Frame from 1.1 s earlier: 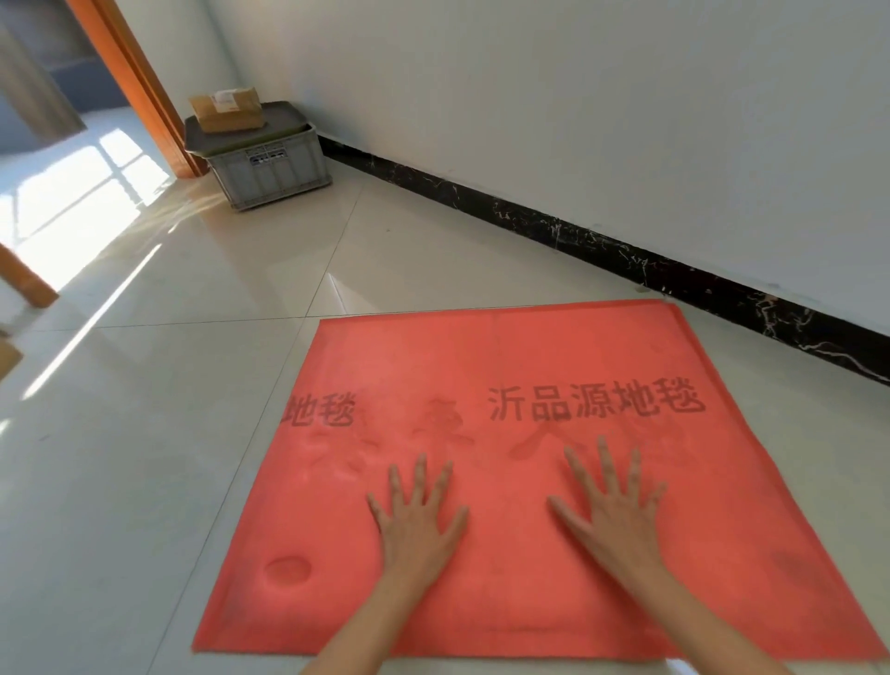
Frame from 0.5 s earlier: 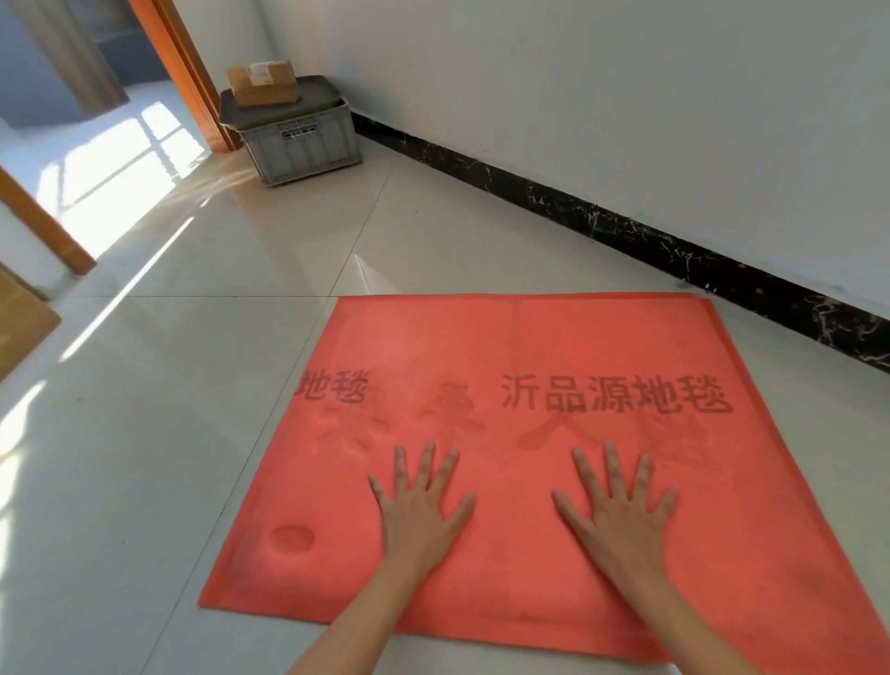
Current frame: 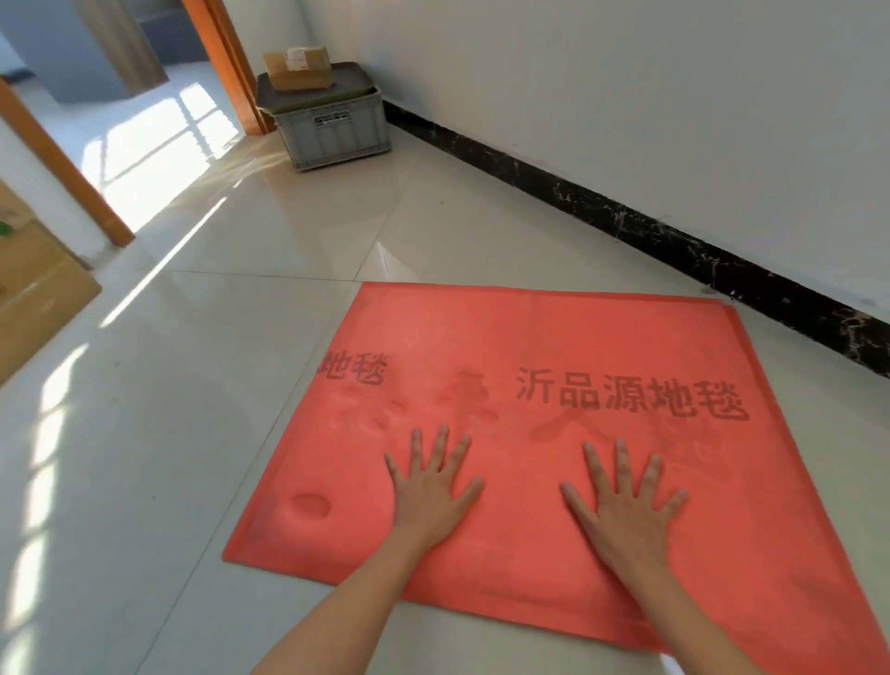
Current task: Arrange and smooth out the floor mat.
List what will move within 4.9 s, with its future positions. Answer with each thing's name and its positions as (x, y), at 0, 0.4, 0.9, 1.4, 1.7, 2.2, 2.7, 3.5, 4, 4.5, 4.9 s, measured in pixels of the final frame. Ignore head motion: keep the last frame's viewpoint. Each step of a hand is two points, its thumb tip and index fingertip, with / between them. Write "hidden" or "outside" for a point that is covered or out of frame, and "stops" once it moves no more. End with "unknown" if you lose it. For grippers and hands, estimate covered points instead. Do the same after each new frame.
left hand: (480, 481)/(467, 437) (363, 477)/(347, 441) (302, 470)/(241, 436) unknown
right hand: (566, 486)/(592, 447) (448, 477)/(459, 423) (207, 512)/(214, 466) (240, 511)/(237, 482) (244, 511)/(239, 482) (273, 484)/(271, 459) (279, 487)/(282, 454) (278, 495)/(284, 460) (311, 387)/(312, 355) (373, 257)/(377, 248) (367, 276)/(367, 269)

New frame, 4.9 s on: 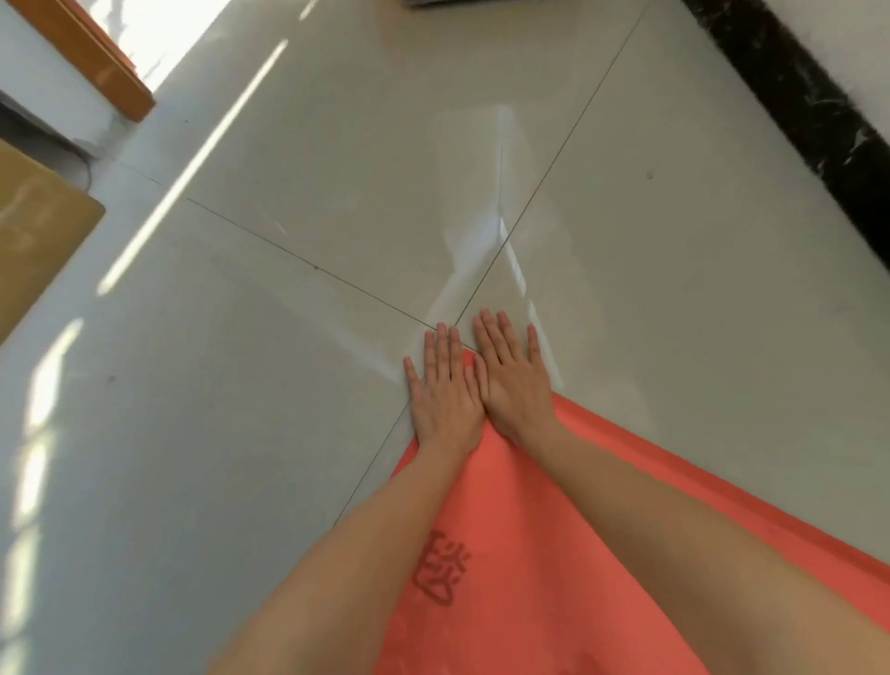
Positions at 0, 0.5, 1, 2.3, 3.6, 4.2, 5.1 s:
left hand: (463, 364)/(445, 329) (461, 362)/(442, 329) (467, 366)/(435, 329) outside outside outside outside
right hand: (478, 357)/(482, 323) (478, 349)/(484, 322) (485, 371)/(479, 319) outside outside outside outside

